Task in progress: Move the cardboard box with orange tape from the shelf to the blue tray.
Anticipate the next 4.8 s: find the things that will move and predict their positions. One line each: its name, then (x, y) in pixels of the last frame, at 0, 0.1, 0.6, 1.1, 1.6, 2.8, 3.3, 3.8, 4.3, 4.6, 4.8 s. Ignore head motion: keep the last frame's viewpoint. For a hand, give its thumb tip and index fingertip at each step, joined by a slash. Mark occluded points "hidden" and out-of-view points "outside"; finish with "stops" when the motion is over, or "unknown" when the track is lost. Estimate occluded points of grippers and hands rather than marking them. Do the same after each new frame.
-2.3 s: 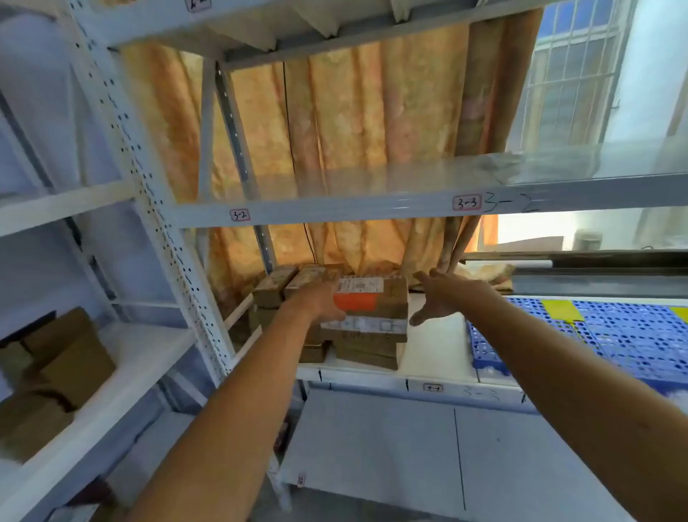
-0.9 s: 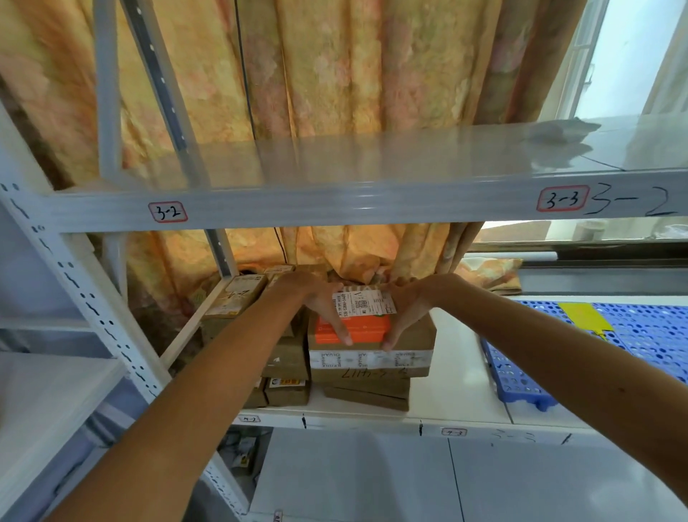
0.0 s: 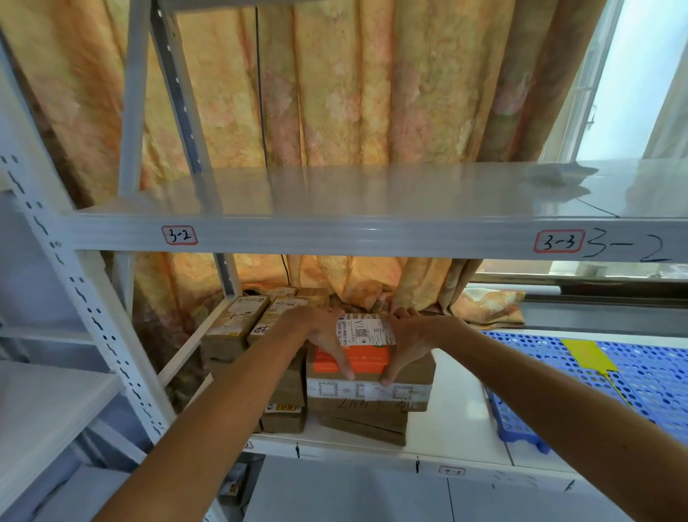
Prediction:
cardboard box with orange tape: (370, 364) (369, 366) (375, 362) (452, 373) outside outside outside outside outside outside outside
left hand: (353, 378)/(343, 311) (351, 379)/(341, 308) (352, 380)/(350, 301) (428, 396)/(426, 305) outside/(665, 386) outside outside outside outside outside/(674, 315) outside/(669, 318)
right hand: (383, 382)/(378, 308) (381, 386)/(377, 308) (388, 382)/(379, 307) (469, 407)/(467, 312) outside outside outside outside outside outside outside

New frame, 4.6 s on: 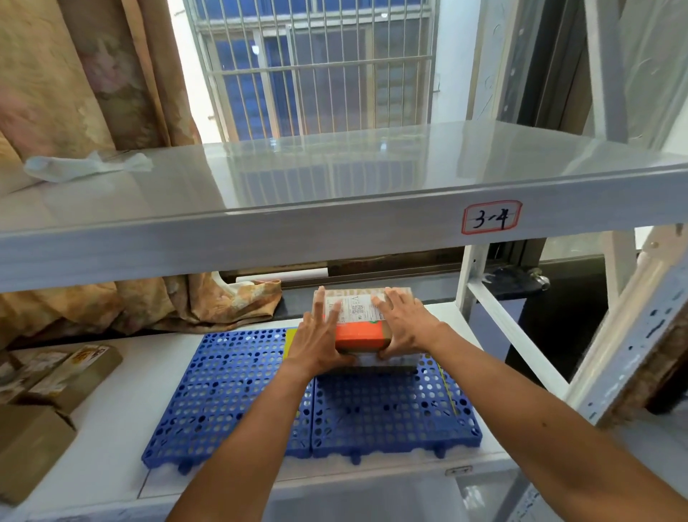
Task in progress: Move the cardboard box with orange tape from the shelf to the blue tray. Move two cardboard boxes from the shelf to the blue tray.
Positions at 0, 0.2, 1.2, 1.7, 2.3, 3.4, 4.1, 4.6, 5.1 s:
left hand: (360, 359)/(337, 298) (357, 354)/(338, 301) (341, 352)/(335, 299) (314, 347)/(302, 290) (311, 377)/(303, 313) outside/(154, 485) unknown
right hand: (378, 357)/(376, 294) (381, 357)/(377, 298) (399, 341)/(395, 301) (399, 344)/(396, 301) (400, 371)/(413, 341) outside/(412, 518) outside outside outside

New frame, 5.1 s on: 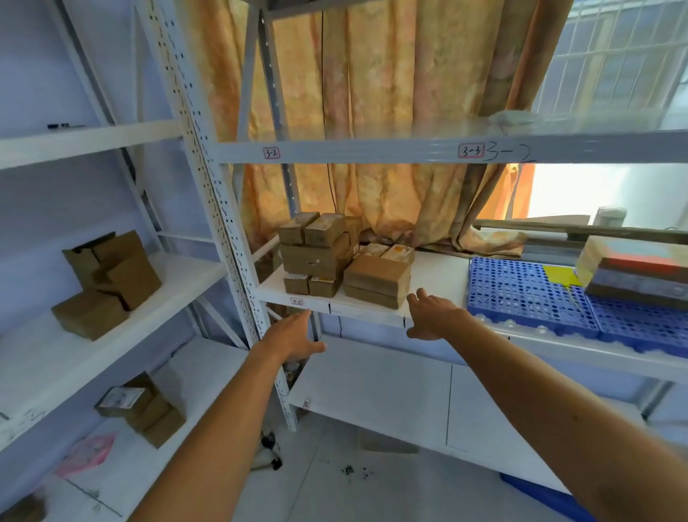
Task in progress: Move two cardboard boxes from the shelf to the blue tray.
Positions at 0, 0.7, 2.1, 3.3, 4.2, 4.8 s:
stack of two flat cardboard boxes: (377, 281) (377, 281) (383, 283) (417, 300) (656, 403) outside
left hand: (327, 343)/(310, 308) (361, 283)/(360, 249) (365, 287)/(376, 254) (392, 302)/(413, 270) (621, 411)/(641, 344) outside
right hand: (405, 329)/(413, 300) (396, 290)/(405, 256) (377, 289)/(393, 260) (404, 306)/(436, 275) (655, 429)/outside outside

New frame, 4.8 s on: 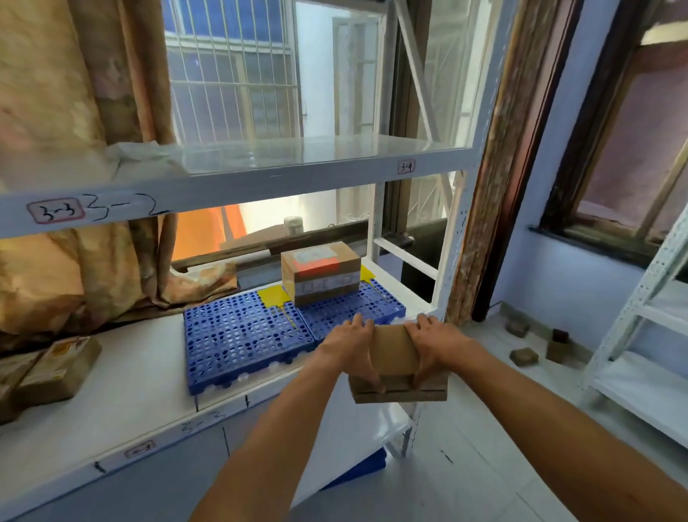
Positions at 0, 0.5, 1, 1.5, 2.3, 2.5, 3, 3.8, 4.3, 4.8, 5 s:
stack of two flat cardboard boxes: (397, 363) (364, 308) (333, 313) (330, 314) (325, 310) (325, 312) (323, 310) (321, 304) stops
left hand: (387, 389)/(374, 327) (363, 318)/(346, 276) (350, 314)/(324, 279) (346, 312)/(323, 276) (336, 310)/(318, 279) (335, 310)/(317, 278) (339, 312)/(321, 278) (348, 314)/(323, 274) (352, 378)/(311, 327) outside/(88, 512) outside
right hand: (407, 385)/(404, 321) (380, 313)/(372, 266) (365, 305)/(348, 266) (361, 304)/(346, 273) (355, 303)/(341, 272) (355, 303)/(341, 274) (357, 305)/(347, 269) (388, 290)/(381, 270) (410, 326)/(406, 311) (288, 428)/(274, 386) (207, 505)/(193, 449)

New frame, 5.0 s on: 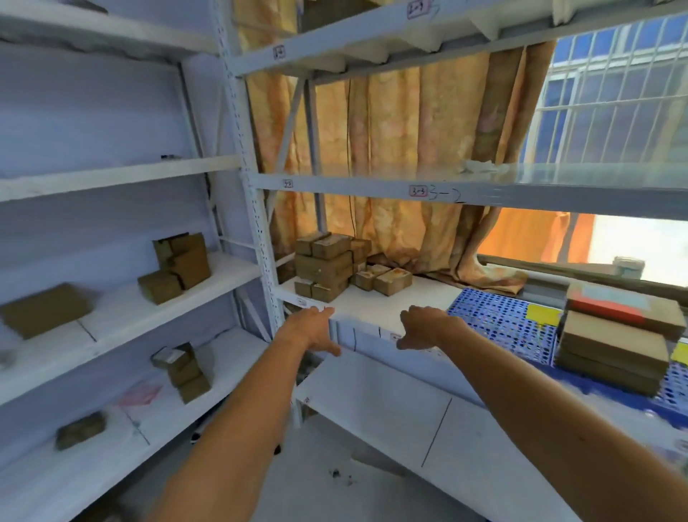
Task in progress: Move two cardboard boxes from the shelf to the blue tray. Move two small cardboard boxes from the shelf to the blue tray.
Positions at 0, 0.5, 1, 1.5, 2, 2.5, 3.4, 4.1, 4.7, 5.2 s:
small cardboard box with orange sticker: (392, 281) (392, 281) (392, 281) (392, 281) (392, 281) (392, 281) (399, 282) (403, 279) (421, 273) (425, 285)
left hand: (342, 351)/(332, 306) (348, 310)/(333, 283) (357, 298)/(347, 277) (350, 287)/(354, 268) (358, 294)/(364, 274) (363, 288)/(370, 267) (370, 286)/(378, 265) (367, 289)/(377, 266) (378, 282)/(382, 268) (381, 281)/(383, 275)
right hand: (397, 342)/(408, 323) (387, 297)/(393, 288) (387, 290)/(396, 285) (382, 283)/(393, 277) (381, 294)/(393, 289) (383, 287)/(391, 273) (394, 279)/(403, 275) (386, 274)/(402, 266) (399, 264)/(418, 260) (406, 276)/(422, 269)

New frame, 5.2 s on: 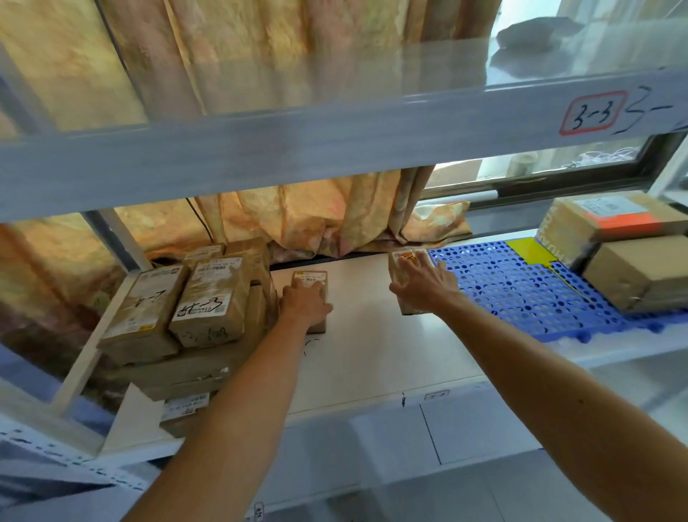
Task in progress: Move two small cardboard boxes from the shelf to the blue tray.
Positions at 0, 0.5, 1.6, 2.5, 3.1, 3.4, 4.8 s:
small labeled cardboard box: (308, 300) (327, 287) (411, 348) outside (619, 277) (528, 245) (460, 253)
small cardboard box with orange sticker: (412, 280) (435, 274) (557, 321) outside outside (610, 232) (523, 219)
left hand: (331, 304)/(317, 287) (349, 290)/(336, 268) (458, 361)/(421, 316) outside (685, 277)/(627, 252) (570, 245)/(532, 223) (489, 251)/(460, 235)
right hand: (392, 284)/(400, 258) (419, 284)/(424, 255) (534, 346)/(533, 285) outside outside (603, 254)/(599, 224) (512, 224)/(517, 207)

